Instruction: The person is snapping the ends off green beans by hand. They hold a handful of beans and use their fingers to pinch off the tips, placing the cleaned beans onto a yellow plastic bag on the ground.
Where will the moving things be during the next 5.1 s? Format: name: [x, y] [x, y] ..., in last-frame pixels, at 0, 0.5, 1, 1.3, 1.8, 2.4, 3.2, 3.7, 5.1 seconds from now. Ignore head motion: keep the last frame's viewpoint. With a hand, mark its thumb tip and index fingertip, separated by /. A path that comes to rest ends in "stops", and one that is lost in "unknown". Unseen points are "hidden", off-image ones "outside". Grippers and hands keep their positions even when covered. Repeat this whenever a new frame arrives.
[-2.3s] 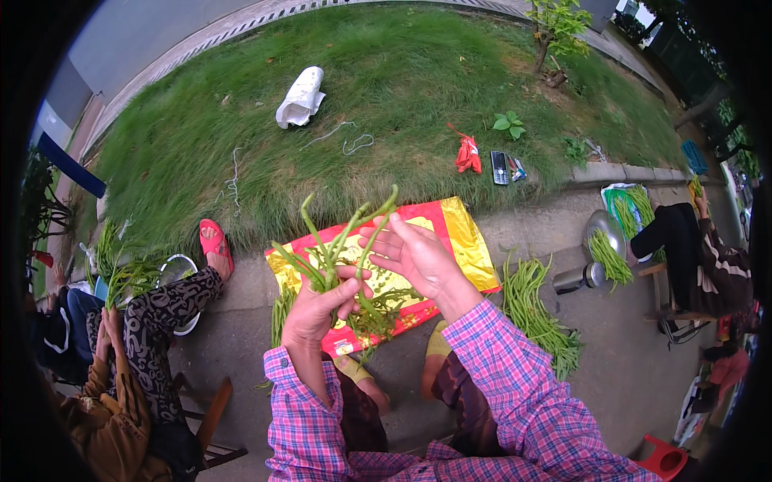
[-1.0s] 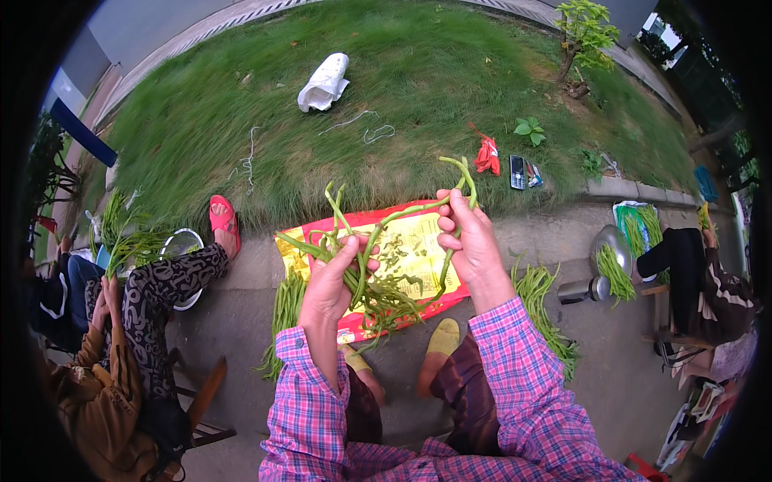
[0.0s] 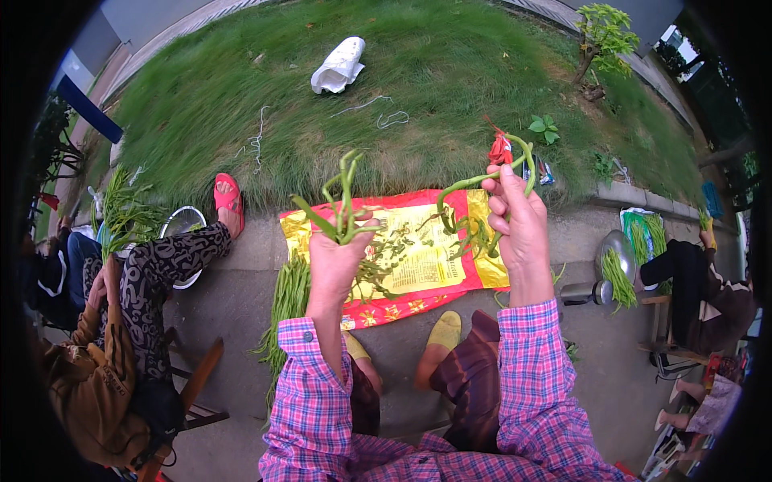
bunch of leafy green stems: [346, 235] [355, 236] [351, 248] [345, 245] [336, 244] [327, 246] [351, 245] [347, 247] [333, 248]
bunch of long green stems: [507, 193] [460, 206] [418, 224] [404, 234] [400, 239] [441, 222] [429, 222] [471, 202] [451, 207]
left hand: [374, 223]/[365, 217] [380, 229]/[377, 220] [361, 225]/[369, 221] [359, 223]/[360, 222] [348, 216]/[347, 216] [325, 214]/[325, 216] [362, 221]/[363, 218] [357, 220]/[357, 218] [332, 212]/[333, 216]
right hand: [510, 168]/[494, 171] [432, 195]/[420, 193] [381, 245]/[377, 214] [385, 244]/[385, 238] [383, 245]/[389, 242] [424, 215]/[427, 205] [396, 226]/[398, 224] [456, 189]/[454, 188] [433, 199]/[431, 201]

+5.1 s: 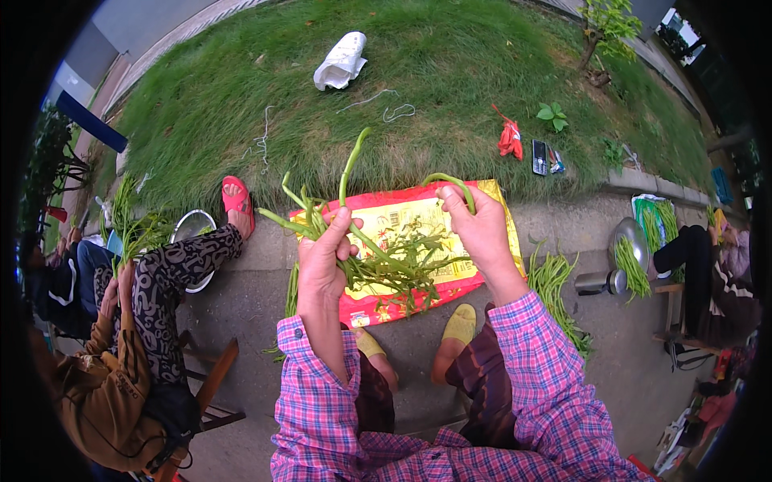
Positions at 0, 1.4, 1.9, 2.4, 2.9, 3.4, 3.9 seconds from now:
bunch of leafy green stems: [345, 246] [364, 244] [366, 248] [374, 245] [360, 249] [361, 242] [364, 237]
bunch of long green stems: [463, 200] [526, 185] [446, 212] [416, 235] [471, 206] [473, 202] [423, 229]
left hand: [343, 210]/[343, 213] [379, 215]/[386, 213] [359, 207]/[379, 196] [380, 213]/[396, 199] [361, 211]/[370, 206] [380, 220]/[378, 221] [388, 222]/[382, 221]
right hand: [445, 193]/[442, 195] [529, 160]/[518, 149] [429, 205]/[421, 211] [391, 240]/[384, 236] [462, 188]/[454, 192] [460, 191]/[455, 194] [408, 224]/[407, 230]

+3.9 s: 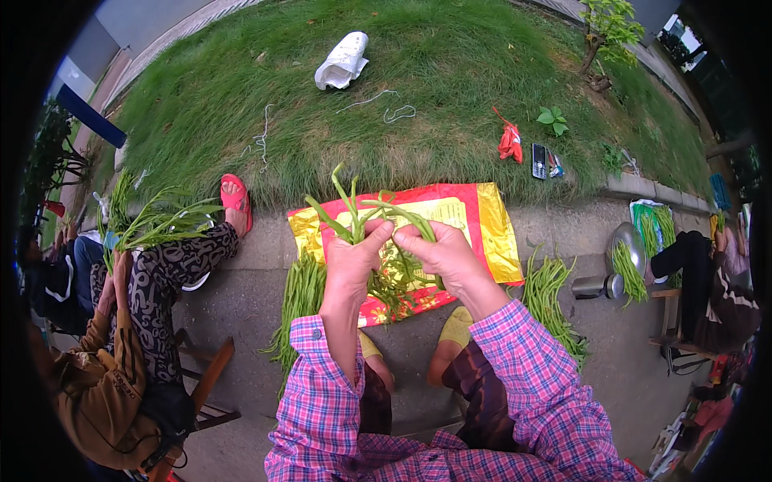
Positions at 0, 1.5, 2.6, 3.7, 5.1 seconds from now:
bunch of leafy green stems: [362, 239] [357, 248] [361, 245] [392, 250] [328, 257]
bunch of long green stems: [422, 231] [421, 240] [422, 236] [457, 220] [533, 182]
left hand: [387, 224]/[381, 223] [369, 226]/[371, 224] [384, 228]/[382, 230] [421, 257]/[418, 248] [330, 213]/[340, 214]
right hand: [407, 227]/[406, 232] [402, 255]/[404, 252] [399, 244]/[400, 239] [456, 195]/[429, 208] [530, 164]/[501, 153]

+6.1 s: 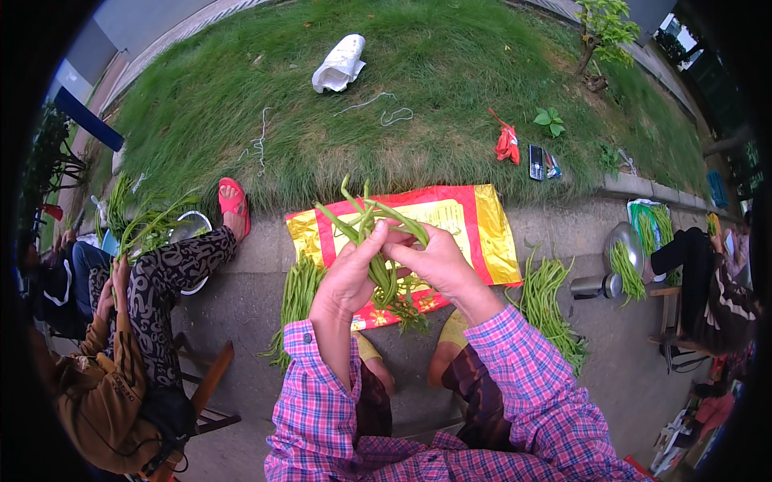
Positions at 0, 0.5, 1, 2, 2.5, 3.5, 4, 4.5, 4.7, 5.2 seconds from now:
bunch of leafy green stems: [373, 253] [357, 252] [296, 265] [371, 242] [349, 240] [358, 246] [359, 251] [354, 249] [369, 251] [388, 255]
bunch of long green stems: [417, 235] [444, 219] [527, 200] [445, 219] [481, 201] [422, 233] [420, 236] [481, 208] [469, 210] [455, 212]
left hand: [379, 220]/[399, 221] [371, 219]/[375, 221] [264, 218]/[270, 219] [408, 231]/[406, 218] [371, 222]/[367, 217] [384, 227]/[378, 229] [389, 233]/[386, 233] [380, 229]/[374, 232] [401, 236]/[394, 237] [424, 250]/[417, 246]
right hand: [391, 240]/[386, 230] [426, 218]/[417, 215] [523, 172]/[521, 174] [418, 218]/[419, 213] [464, 190]/[464, 191] [396, 244]/[399, 241] [402, 246]/[403, 243] [458, 193]/[459, 193] [461, 189]/[454, 196] [450, 195]/[438, 204]

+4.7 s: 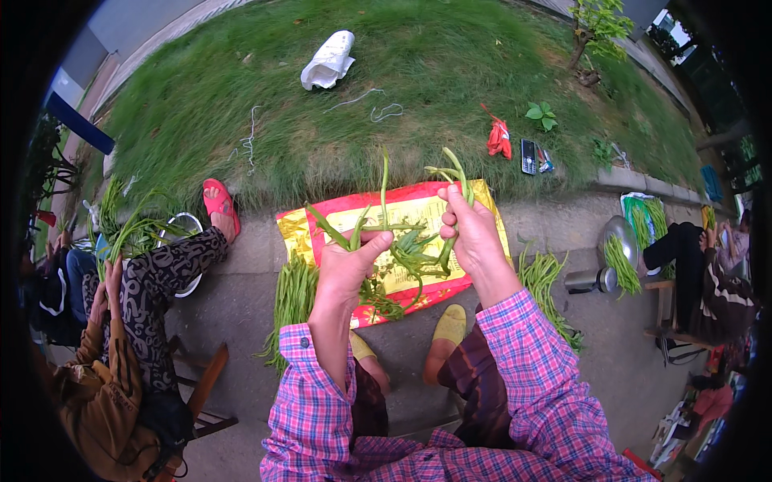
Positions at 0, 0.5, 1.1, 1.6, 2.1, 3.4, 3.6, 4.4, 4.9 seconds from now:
bunch of leafy green stems: [358, 251] [377, 254] [358, 255] [369, 259] [366, 262] [370, 252] [395, 262] [349, 248] [332, 244]
bunch of long green stems: [458, 207] [444, 210] [427, 220] [420, 224] [437, 210] [480, 203] [470, 208] [494, 197] [533, 202]
left hand: [389, 235]/[383, 236] [414, 248]/[406, 244] [378, 230]/[381, 231] [401, 247]/[402, 243] [371, 219]/[385, 220] [406, 243]/[404, 223] [428, 264]/[428, 247] [371, 232]/[371, 231] [352, 223]/[348, 222]
right hand: [450, 186]/[443, 193] [439, 192]/[427, 202] [408, 211]/[409, 219] [397, 218]/[384, 225] [419, 200]/[405, 210] [475, 178]/[458, 195] [461, 186]/[445, 205] [496, 166]/[483, 184] [578, 162]/[554, 173]

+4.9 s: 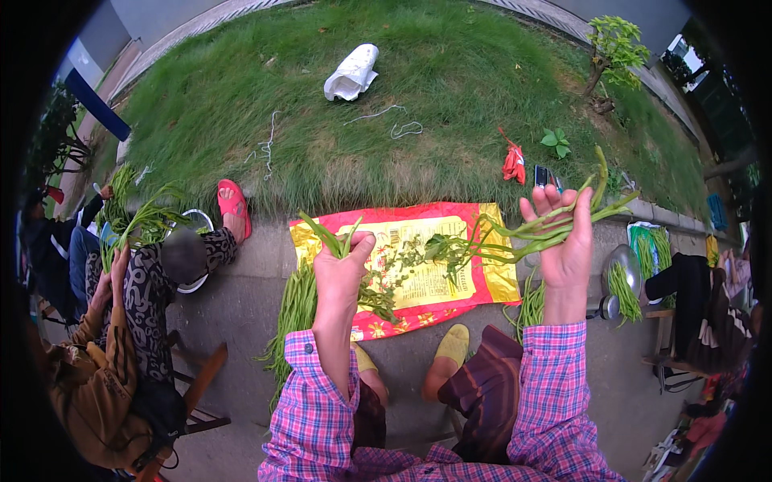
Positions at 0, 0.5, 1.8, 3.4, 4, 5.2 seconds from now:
bunch of leafy green stems: [350, 255] [349, 256] [386, 261] [378, 262] [383, 267] [357, 259]
bunch of long green stems: [549, 229] [595, 235] [442, 240] [489, 219] [469, 224] [482, 222]
left hand: [371, 236]/[366, 235] [373, 237]/[370, 228] [407, 250]/[412, 244] [391, 247]/[396, 242] [401, 254]/[412, 255] [382, 241]/[384, 239]
right hand: [593, 193]/[570, 202] [618, 200]/[593, 206] [417, 242]/[416, 242] [477, 203]/[468, 201] [449, 222]/[444, 214] [471, 207]/[459, 213]

